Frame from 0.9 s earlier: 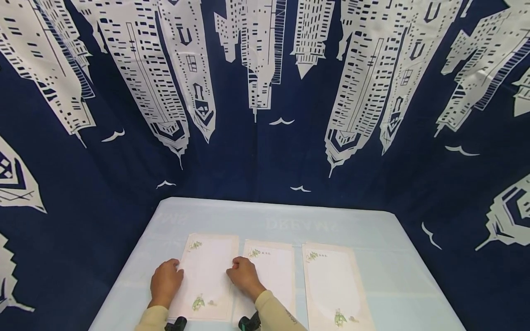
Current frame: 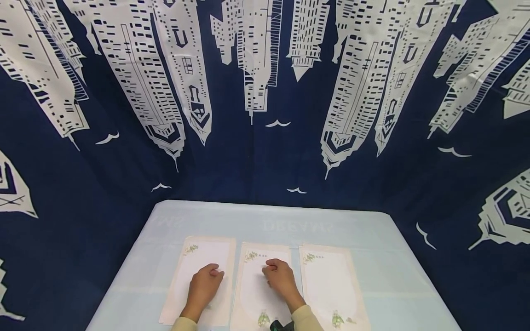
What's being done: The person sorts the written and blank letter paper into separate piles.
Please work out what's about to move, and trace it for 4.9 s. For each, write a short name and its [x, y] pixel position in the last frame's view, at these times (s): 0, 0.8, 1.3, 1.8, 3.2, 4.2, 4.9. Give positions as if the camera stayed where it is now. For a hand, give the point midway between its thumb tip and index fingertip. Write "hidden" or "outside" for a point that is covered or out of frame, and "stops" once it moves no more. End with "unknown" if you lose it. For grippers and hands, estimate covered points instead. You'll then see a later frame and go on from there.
written floral letter paper: [263, 283] [263, 283] [265, 286] [265, 285] [331, 288] stops
left hand: [226, 270] [248, 276] [247, 277] [244, 277] [310, 284] [279, 267] [249, 270]
right hand: [270, 267] [296, 279] [296, 278] [296, 276] [363, 280] [331, 273] [301, 278]

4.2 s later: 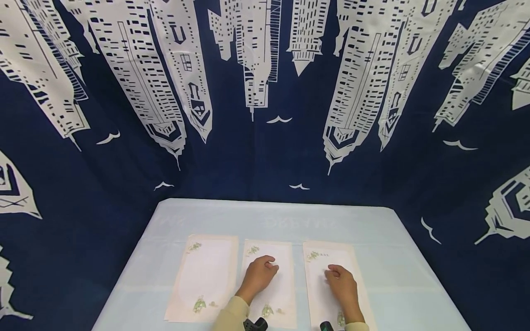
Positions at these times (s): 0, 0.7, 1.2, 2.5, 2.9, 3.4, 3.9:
blank floral letter paper: [268, 281] [268, 281] [268, 281] [268, 274] [247, 269] [217, 268] [206, 274]
left hand: [282, 264] [252, 267] [254, 268] [248, 269] [226, 265] [196, 264] [184, 269]
right hand: [334, 270] [304, 275] [298, 276] [299, 265] [279, 260] [250, 259] [238, 264]

